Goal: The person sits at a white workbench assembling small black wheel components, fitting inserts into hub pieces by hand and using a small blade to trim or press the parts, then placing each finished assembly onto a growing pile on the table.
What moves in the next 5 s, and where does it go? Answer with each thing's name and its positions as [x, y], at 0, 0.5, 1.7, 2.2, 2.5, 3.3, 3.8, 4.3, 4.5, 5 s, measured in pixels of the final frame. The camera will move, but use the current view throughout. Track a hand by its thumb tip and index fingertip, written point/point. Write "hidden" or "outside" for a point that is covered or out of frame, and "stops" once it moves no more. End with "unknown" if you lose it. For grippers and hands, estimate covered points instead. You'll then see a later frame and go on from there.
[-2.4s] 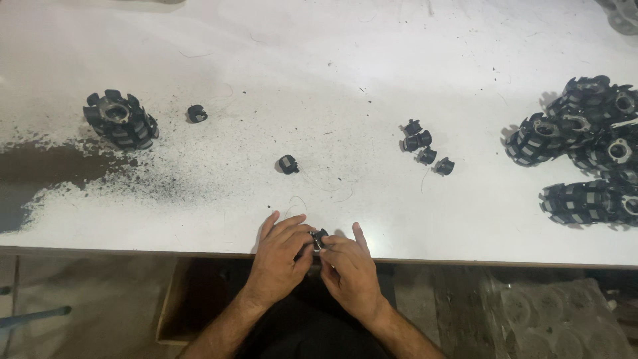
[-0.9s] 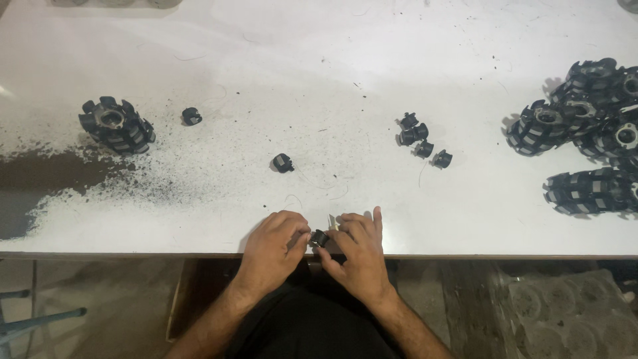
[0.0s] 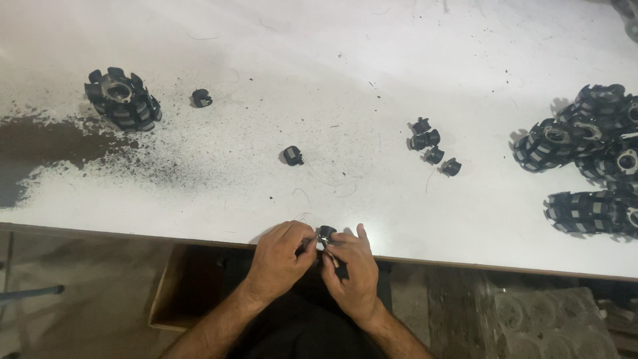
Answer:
small blade with pale taped handle: [333, 258] [336, 259] [389, 219] [340, 214] [345, 219] [340, 260] stops
small black plastic bobbin: [325, 235] [326, 236] [434, 164] stops
small black plastic bobbin: [292, 156] [292, 156] [292, 154] [329, 233] [333, 235] [328, 236] stops
left hand: [314, 242]/[310, 238] [315, 244]/[312, 239] [299, 160]/[285, 149] [320, 223]/[323, 206] [317, 251]/[332, 226] [319, 248]/[319, 242] [322, 247]/[321, 243] [318, 246]/[317, 243] [321, 252]/[319, 247] [316, 245]/[314, 240]
right hand: [325, 257]/[330, 249] [327, 256]/[332, 248] [391, 227]/[391, 217] [323, 248]/[329, 224] [328, 245]/[341, 227] [331, 258]/[337, 250] stops

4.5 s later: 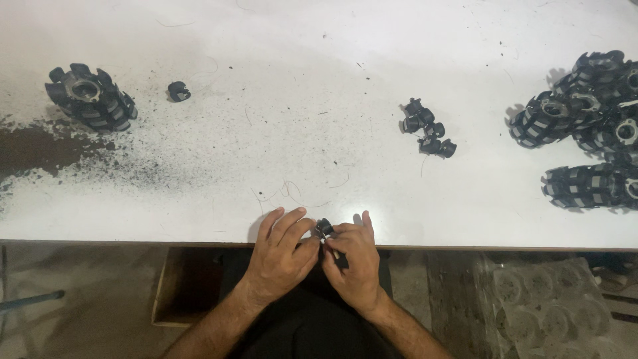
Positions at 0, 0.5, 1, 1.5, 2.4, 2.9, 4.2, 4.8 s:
small blade with pale taped handle: [335, 253] [334, 254] [328, 250] [321, 249] [338, 207] [339, 212] [336, 255] [379, 196]
small black plastic bobbin: [323, 228] [321, 229] [320, 228] [316, 228] [321, 219] [321, 225] [326, 231] [412, 141]
left hand: [317, 245]/[315, 241] [312, 238]/[309, 233] [311, 238]/[310, 234] [305, 239]/[305, 239] [306, 224]/[313, 205] [308, 232]/[308, 222] [313, 237]/[306, 238] [300, 198]/[292, 206]
right hand: [325, 250]/[329, 244] [325, 250]/[329, 245] [323, 250]/[325, 247] [322, 252]/[319, 247] [322, 236]/[332, 215] [325, 240]/[333, 222] [327, 253]/[330, 245] [378, 199]/[383, 193]

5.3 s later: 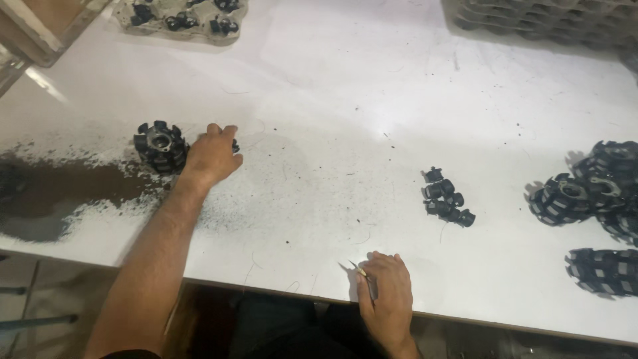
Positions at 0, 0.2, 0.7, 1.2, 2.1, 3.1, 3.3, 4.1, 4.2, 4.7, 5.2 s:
small blade with pale taped handle: [360, 270] [368, 267] [346, 261] [366, 272] [387, 268] [371, 304] [371, 303] [365, 304] [364, 304] [371, 285] [377, 262]
small black plastic bobbin: [233, 147] [272, 176] [334, 279] [349, 280] [366, 272] [365, 273] stops
left hand: [239, 155]/[230, 129] [282, 185]/[283, 176] [327, 289]/[327, 279] [328, 278]/[328, 259] [353, 300]/[359, 287] [354, 284]/[353, 277] [359, 292]/[355, 283] [348, 285]/[350, 278] [348, 285]/[350, 278] [349, 285]/[350, 271] [345, 281]/[345, 272]
right hand: [362, 273]/[366, 265] [369, 273]/[372, 265] [329, 294]/[338, 267] [345, 293]/[359, 278] [364, 292]/[378, 277] [363, 297]/[369, 289] [362, 297]/[367, 289] [358, 302]/[362, 296] [359, 300]/[362, 295] [367, 296]/[365, 288] [355, 284]/[368, 268]

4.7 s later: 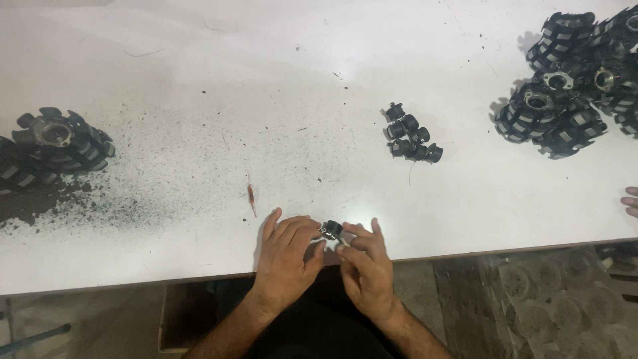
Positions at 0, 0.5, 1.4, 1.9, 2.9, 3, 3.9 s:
small blade with pale taped handle: [344, 242] [348, 216] [346, 222] [344, 224] [341, 265] [341, 265] [374, 133]
left hand: [322, 246]/[320, 232] [317, 244]/[315, 235] [316, 245]/[315, 241] [316, 239]/[313, 233] [315, 250]/[310, 248] [316, 249]/[311, 248] [254, 222]/[251, 218]
right hand: [342, 253]/[338, 247] [328, 243]/[339, 225] [329, 250]/[341, 233] [327, 254]/[338, 234] [332, 262]/[334, 253] [332, 262]/[334, 253] [377, 139]/[382, 134]

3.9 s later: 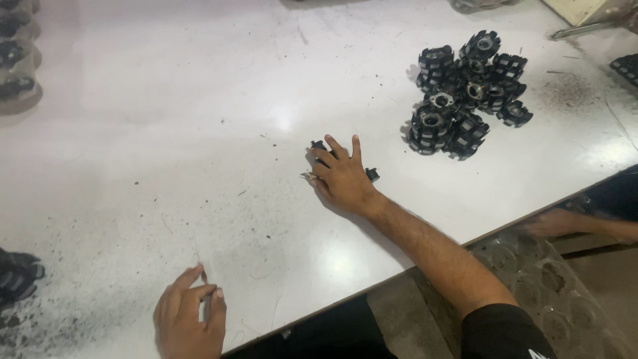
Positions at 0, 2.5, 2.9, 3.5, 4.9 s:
small blade with pale taped handle: [311, 177] [505, 153] [558, 117] [275, 212] outside
bunch of small black bobbins: [342, 162] [524, 150] [546, 138] hidden hidden
right hand: [315, 182]/[318, 177] [501, 153]/[506, 150] [549, 116]/[555, 115] [276, 218]/[273, 206] outside

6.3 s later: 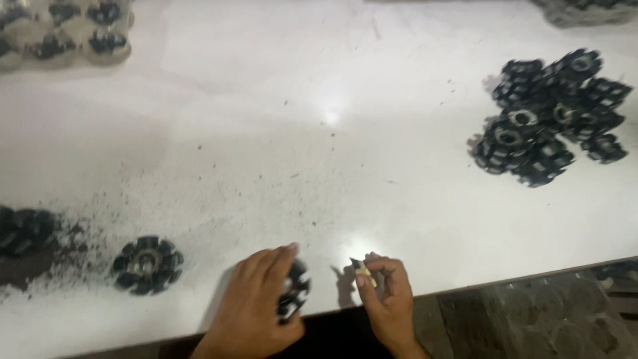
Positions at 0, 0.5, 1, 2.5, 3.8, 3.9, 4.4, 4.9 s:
small blade with pale taped handle: [362, 270] [349, 282] [337, 296] [330, 298] [334, 302] [330, 305] [328, 305] [342, 291]
black spoked hub with metal centre: [283, 290] [310, 287] [308, 287] [305, 288] [310, 294] [310, 295] [309, 293] [327, 275]
left hand: [290, 313]/[287, 248] [328, 298]/[320, 279] [313, 291]/[305, 280] [310, 289]/[304, 286] [302, 287]/[301, 275] [301, 287]/[299, 277] [299, 294]/[294, 285] [263, 285]/[242, 266]
right hand: [360, 279]/[369, 267] [345, 287]/[352, 274] [328, 295]/[333, 285] [323, 297]/[324, 289] [323, 299]/[328, 292] [321, 304]/[324, 297] [318, 302]/[321, 294] [335, 273]/[337, 266]

